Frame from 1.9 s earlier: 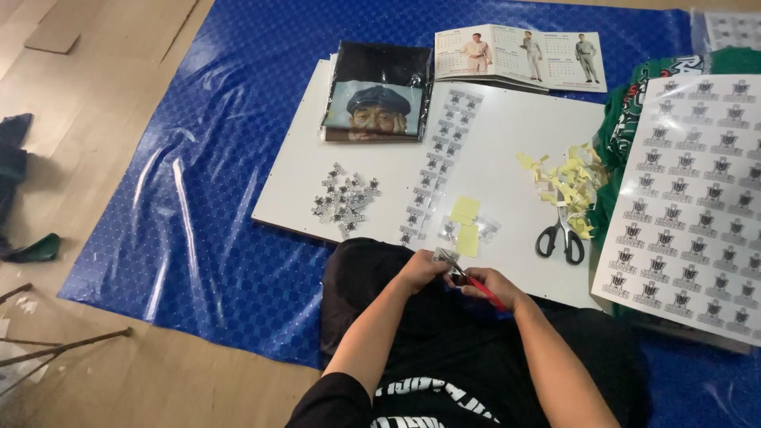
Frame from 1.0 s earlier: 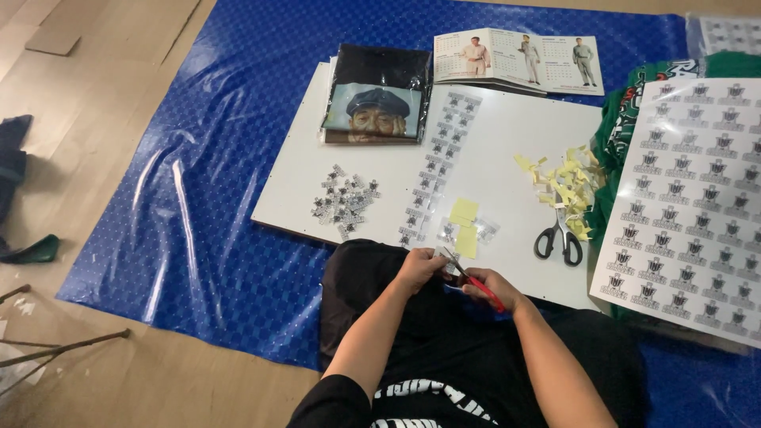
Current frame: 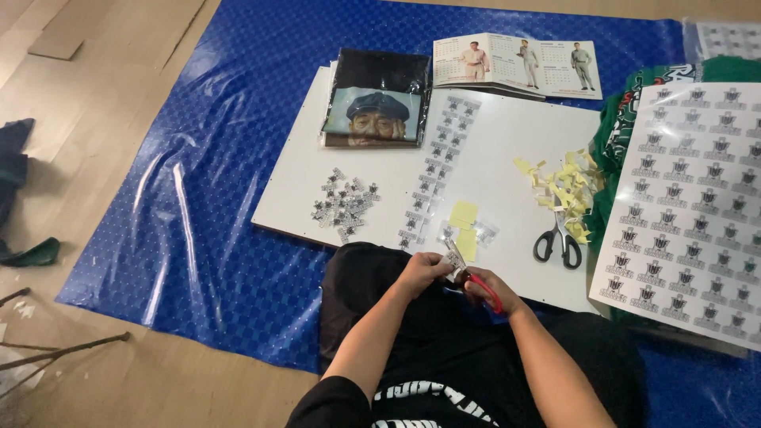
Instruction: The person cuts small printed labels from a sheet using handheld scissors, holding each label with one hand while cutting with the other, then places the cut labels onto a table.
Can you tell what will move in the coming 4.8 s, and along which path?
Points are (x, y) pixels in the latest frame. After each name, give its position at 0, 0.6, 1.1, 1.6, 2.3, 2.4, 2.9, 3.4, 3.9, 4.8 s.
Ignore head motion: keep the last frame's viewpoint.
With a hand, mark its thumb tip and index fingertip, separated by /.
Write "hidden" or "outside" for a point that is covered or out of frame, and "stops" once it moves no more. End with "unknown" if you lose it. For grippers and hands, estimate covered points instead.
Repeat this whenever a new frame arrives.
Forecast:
left hand: (452, 268)/(450, 266) (450, 259)/(448, 264) (453, 266)/(447, 270) (457, 270)/(448, 277) (454, 270)/(447, 274) (453, 267)/(447, 271) (446, 256)/(443, 257) stops

